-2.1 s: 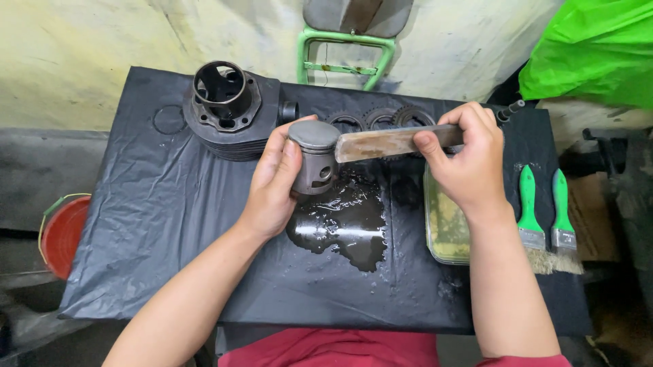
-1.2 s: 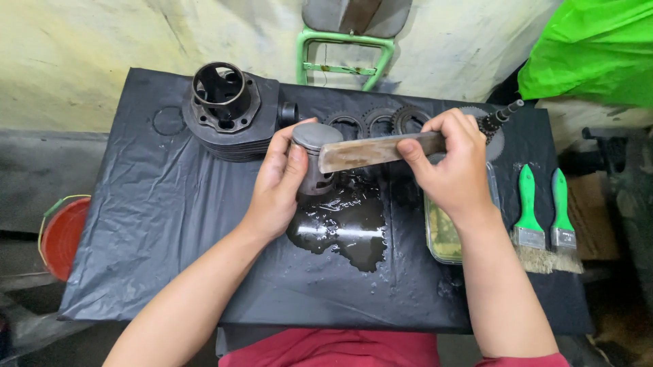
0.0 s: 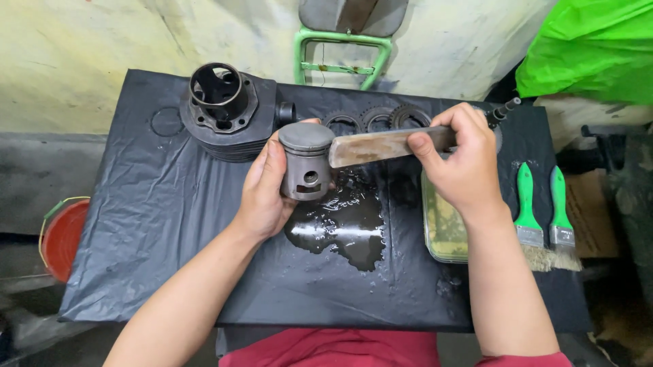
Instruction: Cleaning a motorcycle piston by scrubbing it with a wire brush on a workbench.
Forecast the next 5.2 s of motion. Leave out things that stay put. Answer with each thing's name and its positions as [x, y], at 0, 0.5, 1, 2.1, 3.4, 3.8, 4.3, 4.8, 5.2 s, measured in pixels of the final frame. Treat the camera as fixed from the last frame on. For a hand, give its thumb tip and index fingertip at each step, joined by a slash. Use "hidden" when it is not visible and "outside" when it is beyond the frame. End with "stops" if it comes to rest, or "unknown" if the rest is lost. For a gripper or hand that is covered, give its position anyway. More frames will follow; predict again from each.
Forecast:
long flat metal file: [391, 145] [379, 153] [382, 153] [387, 148] [375, 162] [383, 152] [382, 153] [380, 155] [389, 153]
left hand: [275, 143]/[312, 123] [274, 142]/[309, 127] [283, 149]/[316, 129] [293, 152]/[304, 117] [285, 149]/[319, 138] [294, 149]/[313, 128] [284, 149]/[300, 120] [295, 151]/[305, 119] [292, 158]/[298, 113]
right hand: [410, 134]/[433, 132] [396, 139]/[419, 141] [401, 137]/[421, 139] [406, 135]/[431, 133] [391, 148]/[416, 144] [401, 137]/[426, 136] [401, 139]/[426, 137] [396, 142]/[423, 136] [405, 144]/[433, 134]

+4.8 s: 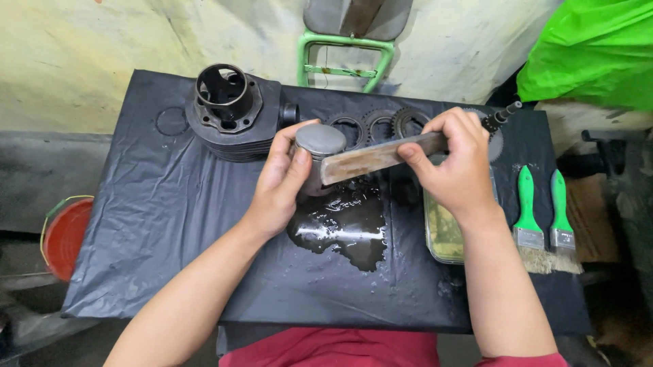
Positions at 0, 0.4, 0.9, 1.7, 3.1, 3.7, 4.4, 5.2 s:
long flat metal file: [383, 156] [392, 154] [384, 160] [392, 149] [388, 146] [392, 141] [386, 146] [386, 145]
left hand: [300, 151]/[309, 120] [296, 158]/[303, 114] [296, 159]/[313, 121] [288, 147]/[320, 122] [302, 155]/[312, 117] [303, 170]/[301, 113] [293, 154]/[308, 116] [273, 139]/[305, 125]
right hand: [399, 144]/[426, 138] [408, 146]/[436, 136] [402, 146]/[425, 138] [410, 134]/[431, 135] [409, 138]/[434, 135] [413, 133]/[440, 133] [408, 138]/[432, 135] [410, 136]/[433, 136]

